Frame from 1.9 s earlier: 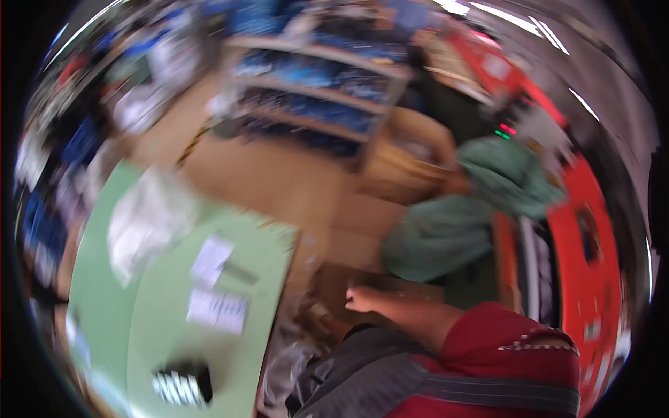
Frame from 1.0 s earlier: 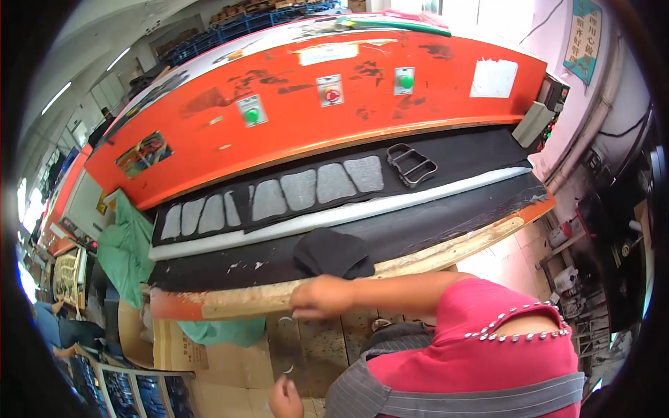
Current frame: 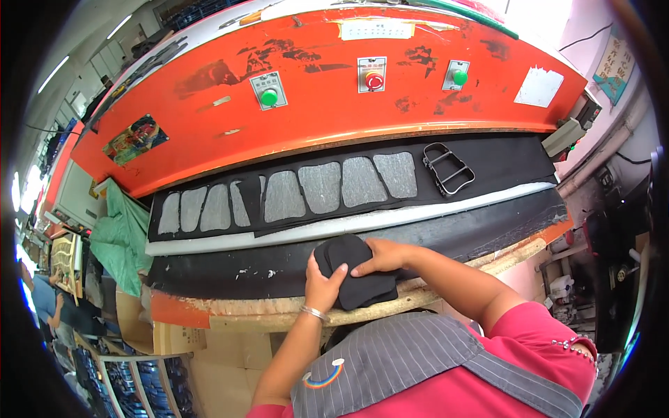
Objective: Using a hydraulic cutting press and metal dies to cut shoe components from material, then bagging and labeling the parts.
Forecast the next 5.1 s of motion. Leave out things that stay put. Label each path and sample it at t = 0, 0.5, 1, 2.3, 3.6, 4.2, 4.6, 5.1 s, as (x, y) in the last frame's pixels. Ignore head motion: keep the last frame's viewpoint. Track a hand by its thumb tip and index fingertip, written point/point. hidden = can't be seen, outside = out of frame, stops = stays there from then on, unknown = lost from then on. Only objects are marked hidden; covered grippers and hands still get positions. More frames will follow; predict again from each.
stack of black cut fabric pieces: (353, 270) (355, 263) (345, 258) (382, 240) (390, 265) (384, 273) stops
metal frame cutting die: (448, 169) (448, 169) (448, 169) (448, 169) (450, 184) (466, 242) stops
layered black fabric sheet with cutouts: (366, 180) (366, 180) (366, 180) (366, 180) (366, 180) (366, 180) (381, 180) (379, 180)
left hand: (344, 267)/(316, 251) (360, 290)/(308, 230) (348, 272)/(334, 236) (379, 270)/(363, 240) (375, 285)/(372, 265) (359, 287)/(370, 272) (358, 296)/(370, 274) (378, 308)/(368, 277)
right hand: (354, 276)/(362, 254) (369, 286)/(363, 237) (365, 278)/(360, 237) (406, 255)/(410, 203) (455, 213)/(455, 193) (456, 229)/(457, 210) (441, 195)/(432, 184) (440, 206)/(437, 200)

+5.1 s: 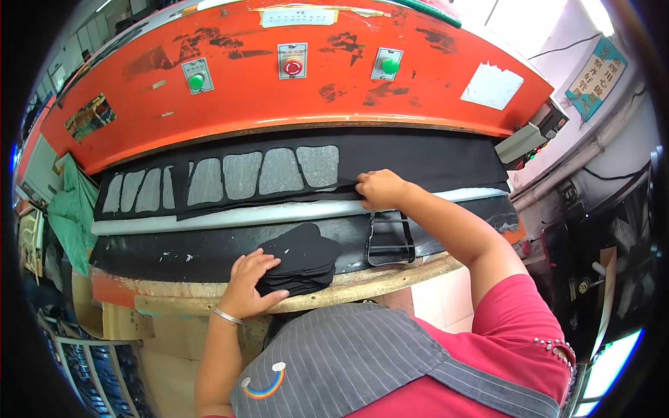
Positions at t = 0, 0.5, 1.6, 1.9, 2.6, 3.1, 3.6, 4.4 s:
layered black fabric sheet with cutouts: (311, 170) (315, 169) (317, 170) (318, 167) (317, 164) (317, 162) stops
left hand: (286, 297)/(277, 263) (328, 222)/(327, 210) (330, 185)/(330, 187) (333, 194)/(332, 188) (330, 202)/(326, 189) (331, 185)/(321, 187) (333, 184)/(322, 187) (327, 186)/(319, 184)
right hand: (367, 198)/(366, 193) (366, 180)/(358, 172) (372, 179)/(365, 175) (362, 198)/(363, 190) (361, 190)/(352, 183) (354, 189)/(354, 182) (354, 197)/(358, 184) (351, 186)/(355, 182)

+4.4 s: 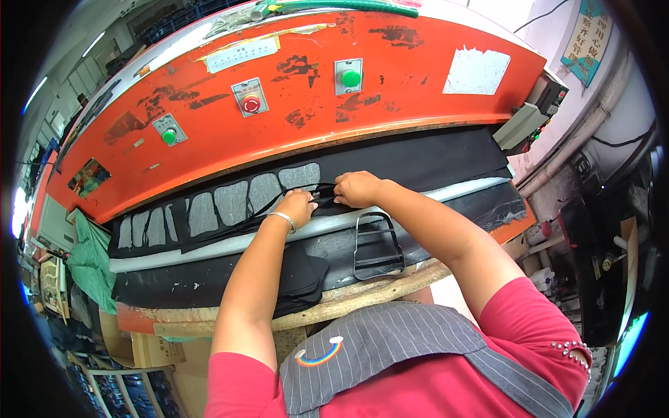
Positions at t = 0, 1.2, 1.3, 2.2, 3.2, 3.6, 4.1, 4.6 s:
stack of black cut fabric pieces: (302, 278) (302, 278) (302, 278) (302, 278) (302, 278) (302, 278) (285, 282) (273, 282)
left hand: (314, 206)/(308, 204) (315, 207)/(311, 204) (316, 207)/(311, 204) (314, 210)/(311, 203) (309, 212)/(312, 194) (296, 232)/(290, 216) (272, 271)/(259, 273) (263, 289)/(260, 276)
right hand: (337, 203)/(342, 198) (342, 207)/(341, 203) (343, 207)/(342, 203) (339, 200)/(337, 195) (339, 197)/(341, 187) (345, 216)/(340, 214) (297, 262)/(319, 252) (292, 288)/(284, 251)

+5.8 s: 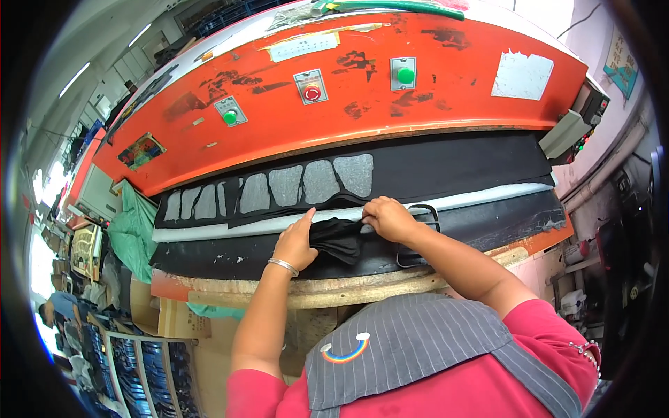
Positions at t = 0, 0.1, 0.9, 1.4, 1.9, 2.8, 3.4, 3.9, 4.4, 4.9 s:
stack of black cut fabric pieces: (336, 239) (336, 238) (335, 221) (301, 241) (326, 382) outside outside outside outside outside
metal frame cutting die: (421, 232) (421, 232) (421, 232) (421, 232) (409, 237) (262, 400) outside stops
left hand: (315, 248)/(311, 208) (313, 246)/(309, 206) (338, 241)/(320, 209) (301, 251)/(292, 228) (301, 389)/(298, 361) outside outside outside outside outside
right hand: (366, 220)/(365, 215) (368, 206)/(369, 202) (351, 237)/(359, 226) (339, 244)/(342, 188) (417, 259)/(397, 220) (291, 394)/(259, 391) outside outside outside outside

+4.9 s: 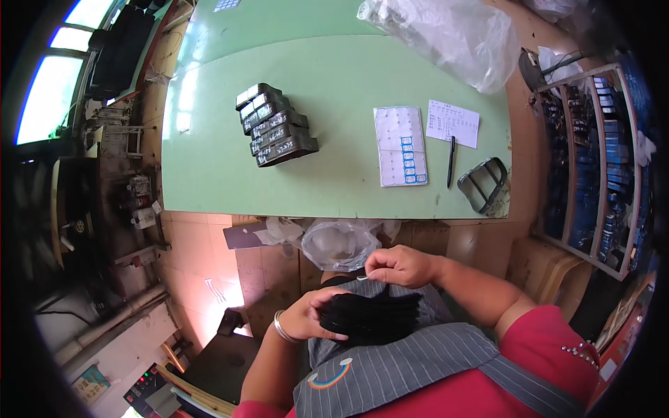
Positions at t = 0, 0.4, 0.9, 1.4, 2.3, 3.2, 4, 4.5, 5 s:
stack of black cut fabric pieces: (369, 317) (337, 320) (290, 294) (272, 303) (259, 306) (335, 349) (310, 328) (342, 343) hidden
thin white rubber band: (363, 277) (332, 288) (301, 299) (275, 307) (255, 322) (325, 387) (342, 382) (354, 379) hidden
small clear plastic bag: (341, 245) (341, 245) (341, 245) (341, 245) (330, 267) (369, 302) (419, 298) (366, 333) (341, 290)
left hand: (343, 342)/(357, 301) (314, 335)/(335, 294) (289, 296)/(287, 275) (261, 297)/(270, 276) (239, 308)/(276, 282) (311, 354)/(337, 335) (285, 344)/(312, 305) (343, 342)/(368, 308) (334, 248)/(346, 220)
right hand: (372, 278)/(369, 276) (345, 301)/(346, 294) (365, 284)/(352, 279) (325, 301)/(324, 299) (358, 287)/(347, 273) (386, 310)/(381, 299) (487, 311)/(478, 311) (403, 369)/(395, 348) (393, 350)/(392, 334)

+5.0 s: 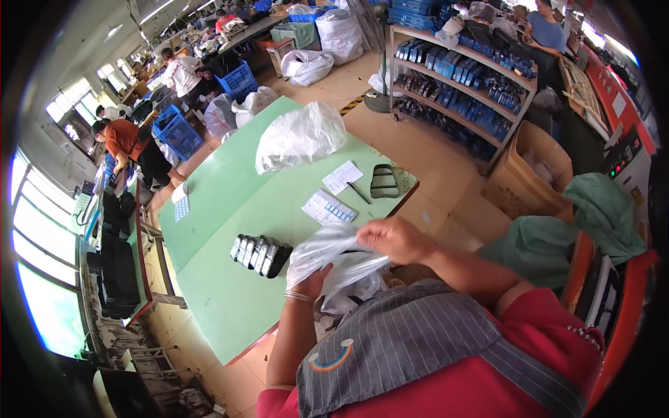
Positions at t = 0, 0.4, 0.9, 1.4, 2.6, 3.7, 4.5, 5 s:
small clear plastic bag: (334, 261) (340, 261) (395, 249) (363, 206) (369, 262) (356, 263) (337, 291) (328, 289)
left hand: (323, 258)/(321, 247) (333, 286)/(327, 281) (380, 273)/(391, 251) (339, 225)/(340, 219) (364, 267)/(371, 258) (359, 281)/(356, 277) (331, 305)/(321, 305) (320, 303)/(322, 298)
right hand: (363, 241)/(359, 240) (359, 262)/(350, 238) (418, 227)/(409, 231) (411, 183)/(409, 185) (389, 256)/(398, 256) (367, 276)/(372, 271) (338, 298)/(342, 292) (330, 306)/(330, 302)

